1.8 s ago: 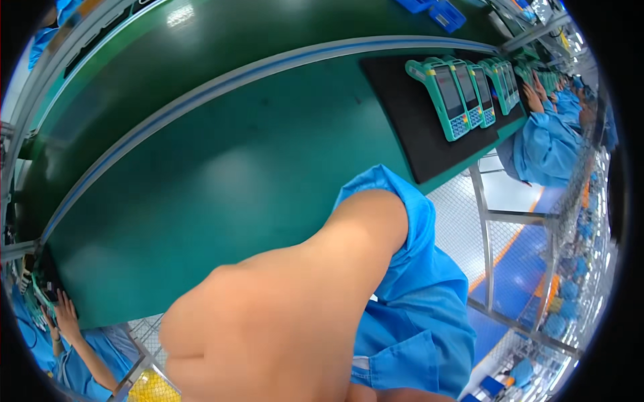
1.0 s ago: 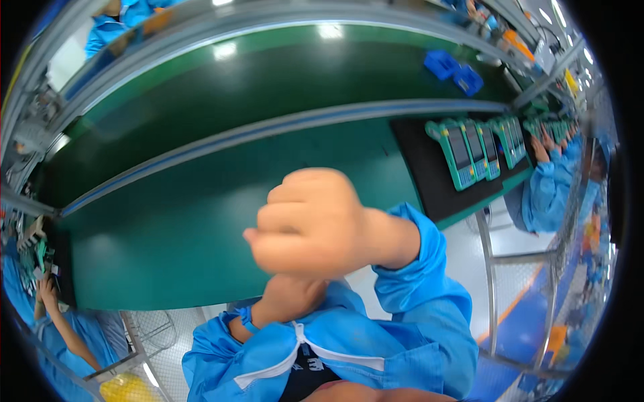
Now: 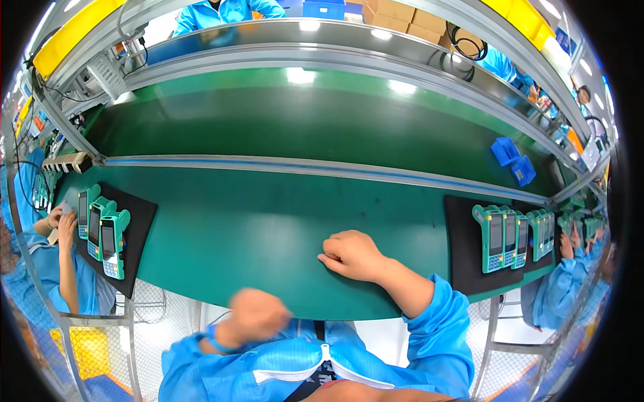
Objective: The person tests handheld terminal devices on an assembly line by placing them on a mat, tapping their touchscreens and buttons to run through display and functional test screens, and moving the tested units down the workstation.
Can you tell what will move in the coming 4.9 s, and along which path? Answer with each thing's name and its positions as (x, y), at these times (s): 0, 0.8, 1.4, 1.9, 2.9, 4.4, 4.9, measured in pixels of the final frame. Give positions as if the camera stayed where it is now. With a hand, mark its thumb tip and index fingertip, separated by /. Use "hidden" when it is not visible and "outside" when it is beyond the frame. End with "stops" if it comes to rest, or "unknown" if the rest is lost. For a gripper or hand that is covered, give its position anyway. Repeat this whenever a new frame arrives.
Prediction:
black foam mat: (123, 239) (123, 225) (206, 242) stops
green handheld terminal: (86, 211) (85, 217) (143, 214) (151, 215) (181, 231) stops
green handheld terminal: (98, 227) (98, 224) (182, 235) (194, 233) (211, 241) (216, 243) (216, 239)
green handheld terminal: (113, 243) (114, 226) (213, 238) (201, 238) (199, 237) (207, 239) (207, 237)
left hand: (284, 316)/(281, 318) (130, 272)/(123, 264) (277, 318)/(261, 317) (212, 303)/(207, 291) (196, 280)/(167, 225) (203, 279)/(166, 228) (204, 282)/(166, 226)
right hand: (322, 258)/(338, 258) (320, 255)/(342, 254) (286, 247)/(287, 223) (239, 294)/(271, 246) (237, 300)/(259, 263) (235, 296)/(254, 251) (241, 290)/(262, 241)

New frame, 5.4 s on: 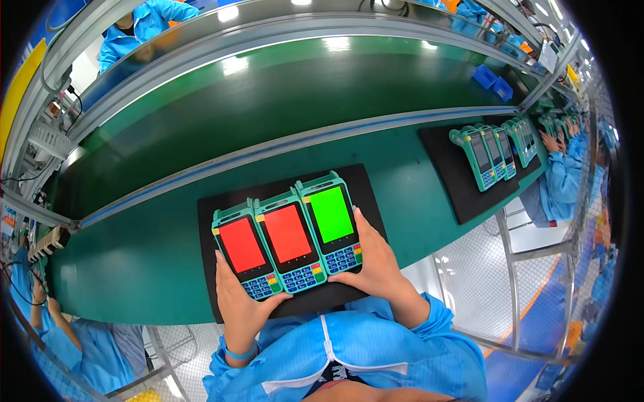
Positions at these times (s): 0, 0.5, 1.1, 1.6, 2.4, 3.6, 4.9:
black foam mat: (292, 241) (292, 241) (292, 241) (292, 241) (292, 241) (285, 237) (270, 238)
left hand: (290, 294)/(221, 253) (288, 293)/(219, 254) (286, 294)/(218, 254) (286, 291)/(216, 250) (285, 290)/(216, 249) (211, 263)/(196, 249) (221, 286)/(193, 259)
right hand: (333, 277)/(360, 209) (331, 276)/(358, 208) (331, 275)/(357, 208) (328, 279)/(350, 219) (332, 265)/(345, 221) (323, 259)/(343, 210) (392, 200)/(397, 179)

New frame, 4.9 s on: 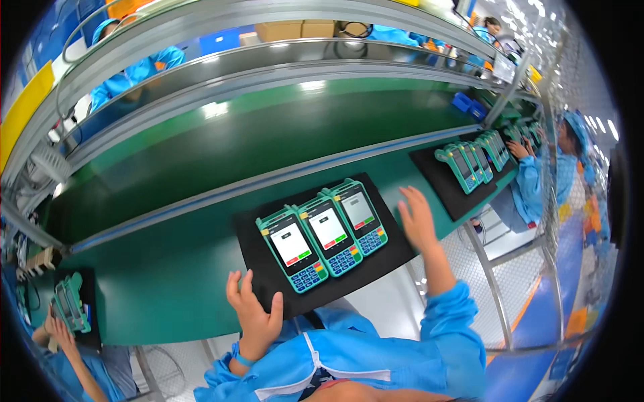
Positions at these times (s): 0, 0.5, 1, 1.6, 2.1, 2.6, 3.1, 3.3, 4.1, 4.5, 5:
black foam mat: (320, 244) (334, 243) stops
black foam mat: (80, 307) (80, 307) (122, 293) (178, 281) (198, 289) (198, 289) (198, 289) (198, 289) (198, 289) (187, 285) (188, 285)
green handheld terminal: hidden (77, 317) (96, 308) (150, 305) (165, 303) (161, 292) stops
green handheld terminal: hidden (85, 309) (110, 294) (174, 279) (189, 282) stops
green handheld terminal: (74, 303) (74, 303) (126, 286) (205, 264) (231, 265) (224, 272) stops
left hand: (276, 296)/(249, 273) (205, 315)/(173, 305) (162, 324)/(142, 321) (238, 313)/(223, 310) (227, 334)/(184, 326) (194, 325)/(141, 300) (207, 328)/(163, 302) (204, 327)/(168, 299) (125, 318)/(117, 311) (124, 288)/(118, 299) (122, 287)/(122, 299)
right hand: (402, 208)/(402, 191) (351, 259)/(355, 234) (380, 244)/(375, 224) (385, 240)/(382, 222) (280, 317)/(273, 274) (250, 314)/(240, 278) (223, 318)/(211, 289) (266, 315)/(255, 286) (360, 253)/(362, 230) (372, 232)/(386, 208) (379, 230)/(390, 208)

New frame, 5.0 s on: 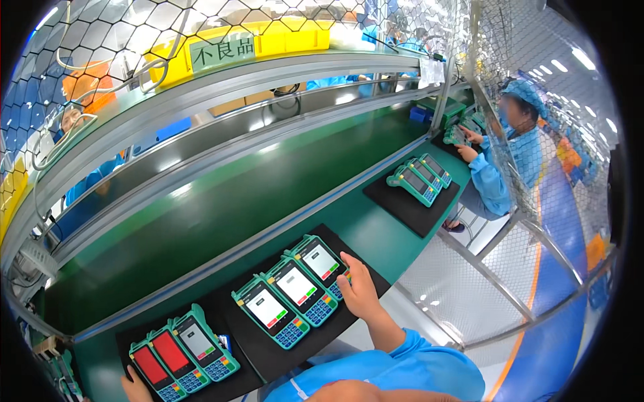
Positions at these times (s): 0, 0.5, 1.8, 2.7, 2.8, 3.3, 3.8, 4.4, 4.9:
right hand: (337, 278)/(345, 254) (342, 273)/(348, 253) (304, 331)/(304, 305) (244, 383)/(221, 355) (236, 378)/(218, 349) (271, 348)/(268, 311) (339, 282)/(345, 261) (326, 298)/(331, 273) (297, 345)/(294, 315)

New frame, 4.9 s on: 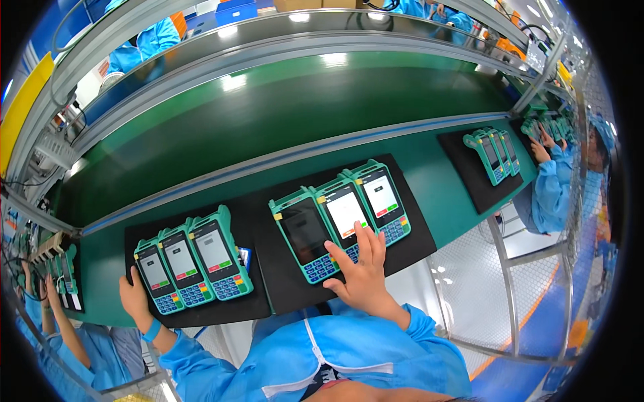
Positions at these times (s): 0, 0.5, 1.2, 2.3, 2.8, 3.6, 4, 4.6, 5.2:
black foam mat: (340, 231) (340, 231) (340, 231) (340, 231) (340, 231) (345, 227) (338, 227) (343, 224) (302, 247)
green handheld terminal: (305, 235) (305, 235) (305, 235) (305, 235) (305, 235) (305, 235) (308, 228) (326, 210) (324, 210)
green handheld terminal: (345, 216) (345, 216) (345, 216) (345, 216) (345, 216) (345, 216) (347, 214) (364, 203) (360, 199)
green handheld terminal: (381, 202) (381, 202) (381, 202) (381, 202) (381, 202) (381, 202) (379, 196) (396, 191) (397, 186)
black foam mat: (194, 263) (195, 266) (190, 271) (201, 263) (202, 263) (192, 258) (184, 264) (164, 271) (136, 277)
green handheld terminal: (157, 275) (157, 275) (157, 275) (157, 275) (157, 275) (157, 275) (157, 275) (157, 275) (88, 301)
green handheld terminal: (185, 264) (185, 264) (185, 264) (185, 264) (185, 264) (185, 264) (185, 264) (185, 264) (98, 297)
green handheld terminal: (219, 254) (219, 254) (219, 254) (219, 254) (219, 254) (219, 254) (219, 254) (219, 254) (118, 289)
left hand: (133, 268)/(130, 279) (130, 270)/(128, 280) (128, 271)/(125, 280) (140, 270)/(134, 278) (140, 271)/(133, 277) (136, 267)/(129, 274) (130, 273)/(126, 279) (118, 279)/(116, 284) (95, 282)/(96, 287)
right hand: (320, 283)/(329, 246) (345, 277)/(348, 263) (346, 285)/(341, 278) (221, 310)/(209, 285) (251, 284)/(241, 255) (263, 270)/(248, 243) (267, 257)/(260, 236) (278, 233)/(271, 212) (264, 257)/(263, 241)

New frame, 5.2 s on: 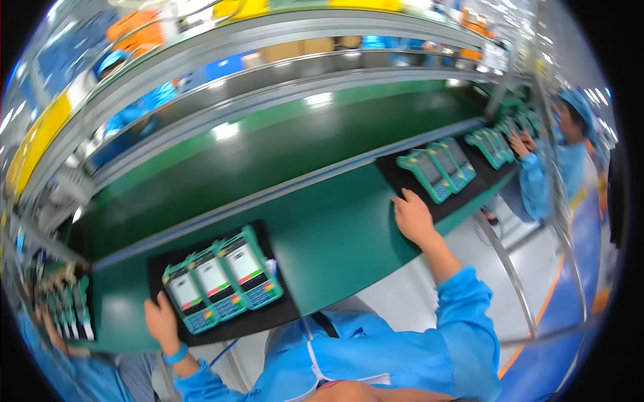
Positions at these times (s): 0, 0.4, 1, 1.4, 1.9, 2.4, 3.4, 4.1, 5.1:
black foam mat: (438, 178) (408, 184) stops
black foam mat: (221, 283) (234, 284) (235, 283) (236, 284) (234, 284) (238, 286) (239, 285) hidden hidden
green handheld terminal: (188, 295) (199, 291) (218, 292) (218, 292) (213, 292) (208, 292) stops
green handheld terminal: (217, 282) (236, 280) (245, 275) stops
green handheld terminal: (251, 268) (293, 263) (286, 260) (286, 260) (282, 259) (304, 264) (292, 261) (289, 260) (280, 253)
left hand: (160, 293)/(155, 303) (179, 298)/(165, 291) (198, 304)/(175, 290) (199, 308)/(173, 293) (195, 308)/(168, 291) (191, 310)/(164, 292) (189, 309)/(164, 294) unknown
right hand: (398, 209)/(395, 198) (285, 273)/(299, 233) (243, 339)/(240, 308) (274, 318)/(272, 284) (300, 318)/(298, 304) (305, 284)/(311, 255) (301, 286)/(307, 262) (299, 288)/(305, 267) (255, 316)/(251, 293)

